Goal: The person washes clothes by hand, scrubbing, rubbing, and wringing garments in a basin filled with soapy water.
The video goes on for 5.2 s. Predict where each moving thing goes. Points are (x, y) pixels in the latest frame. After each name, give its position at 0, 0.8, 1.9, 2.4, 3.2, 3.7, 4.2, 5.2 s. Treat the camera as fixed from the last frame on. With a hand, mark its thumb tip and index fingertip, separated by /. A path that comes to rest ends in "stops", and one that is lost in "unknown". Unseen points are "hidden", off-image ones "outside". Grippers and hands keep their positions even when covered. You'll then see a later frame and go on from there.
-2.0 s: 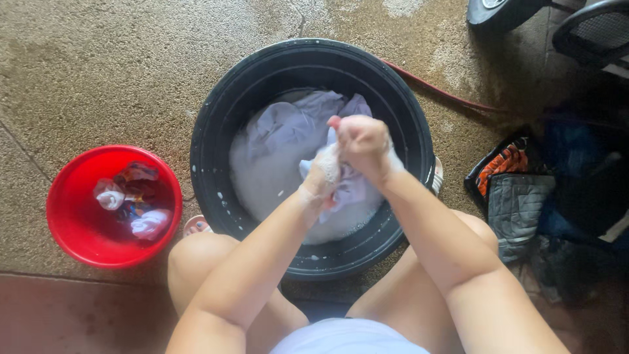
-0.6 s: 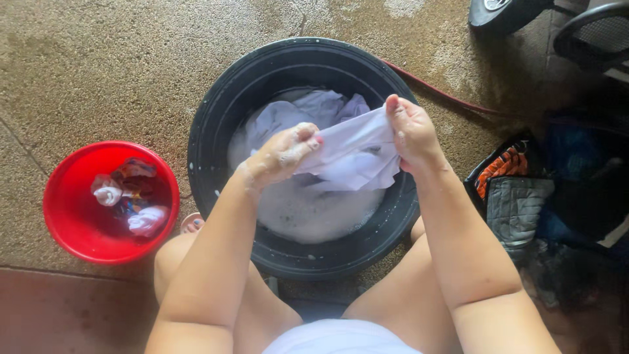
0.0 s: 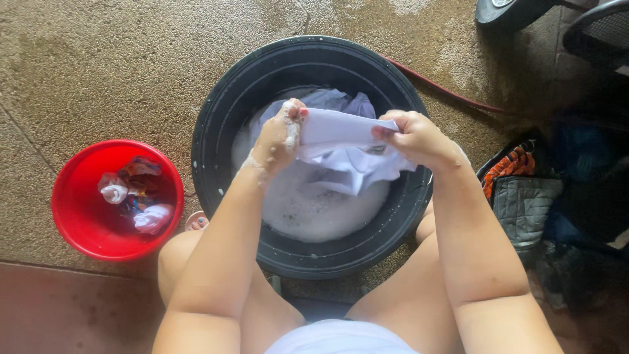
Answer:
white garment: (349, 149) (342, 153) (318, 151) (317, 153) (319, 139) (335, 140) (324, 141) (310, 204)
left hand: (301, 114)/(306, 118) (346, 122)/(354, 125) (337, 115)/(344, 128) (325, 110)/(335, 127) (325, 123)/(335, 133) (311, 112)/(329, 117) (287, 95)/(291, 107) (295, 189)/(292, 179)
right hand: (371, 135)/(371, 138) (326, 103)/(335, 122) (310, 146)/(313, 147) (305, 132)/(320, 144) (303, 144)/(312, 144) (354, 91)/(345, 100) (364, 106)/(356, 111) (328, 198)/(323, 195)

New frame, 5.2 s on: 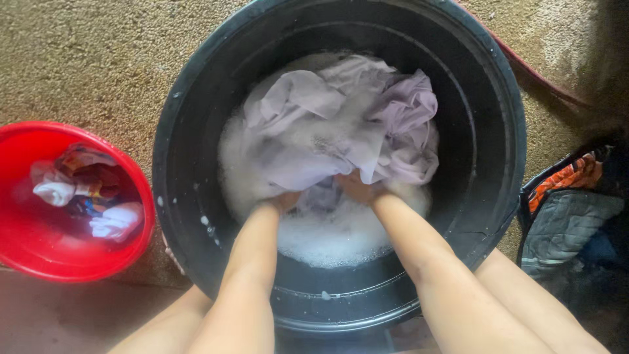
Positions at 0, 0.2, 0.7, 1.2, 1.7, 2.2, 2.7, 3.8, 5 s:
white garment: (319, 195) (326, 202) (323, 179) (336, 185) (354, 198) (367, 194) (364, 191) (348, 203) (336, 196)
left hand: (304, 181)/(300, 166) (314, 189)/(312, 181) (309, 164)/(308, 166) (297, 157)/(335, 161) (346, 153)/(363, 164) (339, 165)/(357, 166) (330, 158)/(354, 163) (356, 186)/(341, 177) (324, 157)/(339, 159)
right hand: (339, 187)/(334, 182) (344, 198)/(330, 179) (345, 183)/(341, 181) (365, 166)/(359, 160) (340, 188)/(347, 198) (341, 172)/(340, 179) (337, 173)/(345, 181) (358, 171)/(358, 170) (323, 186)/(325, 187)

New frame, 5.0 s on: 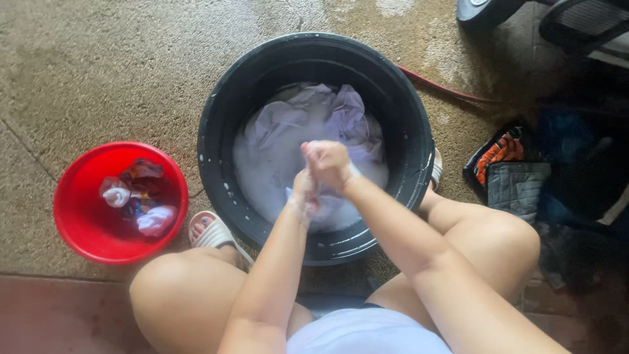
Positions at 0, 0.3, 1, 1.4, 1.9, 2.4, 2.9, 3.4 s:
white garment: (319, 187) (323, 176) (330, 171) (311, 175) (323, 173) (320, 174) (309, 175) (283, 167)
left hand: (310, 164)/(322, 168) (315, 160)/(326, 155) (328, 154)/(333, 147) (295, 141)/(317, 138) (305, 155)/(323, 154) (301, 141)/(302, 123) (292, 155)/(302, 142) (260, 155)/(280, 149)
right hand: (305, 168)/(306, 168) (310, 157)/(308, 158) (324, 147)/(327, 131) (307, 155)/(308, 160) (301, 153)/(309, 163) (307, 119)/(306, 129) (319, 169)/(316, 161) (301, 190)/(300, 184)

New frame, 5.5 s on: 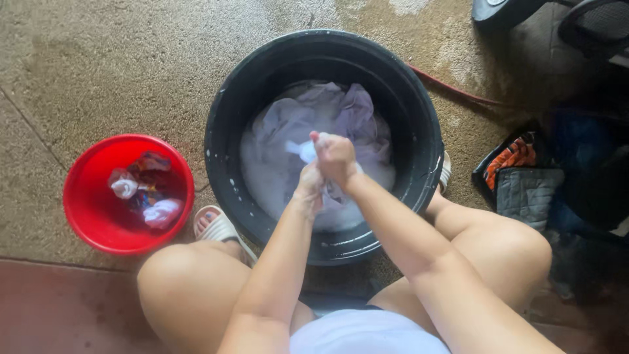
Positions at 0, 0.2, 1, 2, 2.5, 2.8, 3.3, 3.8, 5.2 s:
white garment: (316, 165) (314, 152) (321, 163) (303, 172) (309, 168) (312, 172) (313, 172) (318, 172) (307, 165)
left hand: (317, 159)/(326, 162) (309, 158)/(321, 159) (314, 146)/(327, 147) (315, 151)/(328, 155) (314, 151)/(323, 151) (317, 149)/(328, 149) (322, 149)/(334, 149) (306, 176)/(314, 168) (321, 140)/(325, 137)
right hand: (310, 152)/(312, 151) (294, 185)/(301, 189) (343, 168)/(343, 135) (307, 158)/(311, 156) (307, 177)/(305, 169) (307, 179)/(304, 170) (309, 158)/(305, 156) (355, 167)/(347, 156) (311, 164)/(313, 169)

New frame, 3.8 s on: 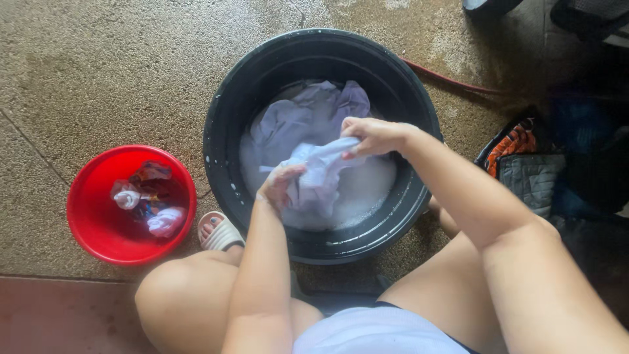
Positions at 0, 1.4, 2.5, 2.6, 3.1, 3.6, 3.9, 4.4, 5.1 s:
white garment: (316, 172) (305, 166) (335, 152) (331, 149) (340, 151) (339, 157) (335, 176) (322, 159) (335, 156)
left hand: (305, 176)/(313, 168) (318, 139)/(322, 136) (327, 124)/(345, 134) (332, 127)/(348, 141) (340, 128)/(350, 142) (324, 144)/(331, 142) (313, 172)/(305, 168) (282, 143)/(287, 141) (320, 133)/(339, 133)
right hand: (353, 165)/(345, 155) (308, 165)/(311, 169) (325, 135)/(328, 135) (323, 140)/(322, 139) (326, 142)/(334, 143) (352, 142)/(344, 110) (353, 163)/(352, 152) (369, 156)/(356, 138) (308, 162)/(313, 148)

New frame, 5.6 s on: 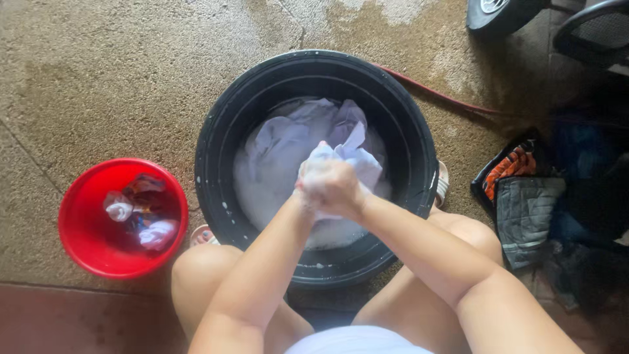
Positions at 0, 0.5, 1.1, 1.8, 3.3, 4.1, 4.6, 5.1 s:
white garment: (344, 169) (336, 164) (329, 168) (330, 167) (340, 166) (315, 165) (325, 148) (336, 162)
left hand: (331, 145)/(345, 147) (331, 143)/(343, 144) (325, 147)/(338, 147) (326, 147)/(338, 152) (329, 138)/(345, 144) (284, 138)/(289, 136) (276, 124)/(319, 121) (318, 146)/(335, 154)
right hand: (321, 167)/(322, 165) (310, 161)/(314, 165) (340, 123)/(339, 112) (305, 172)/(309, 163) (333, 130)/(339, 144) (364, 155)/(361, 141) (349, 136)/(337, 117) (317, 150)/(318, 149)

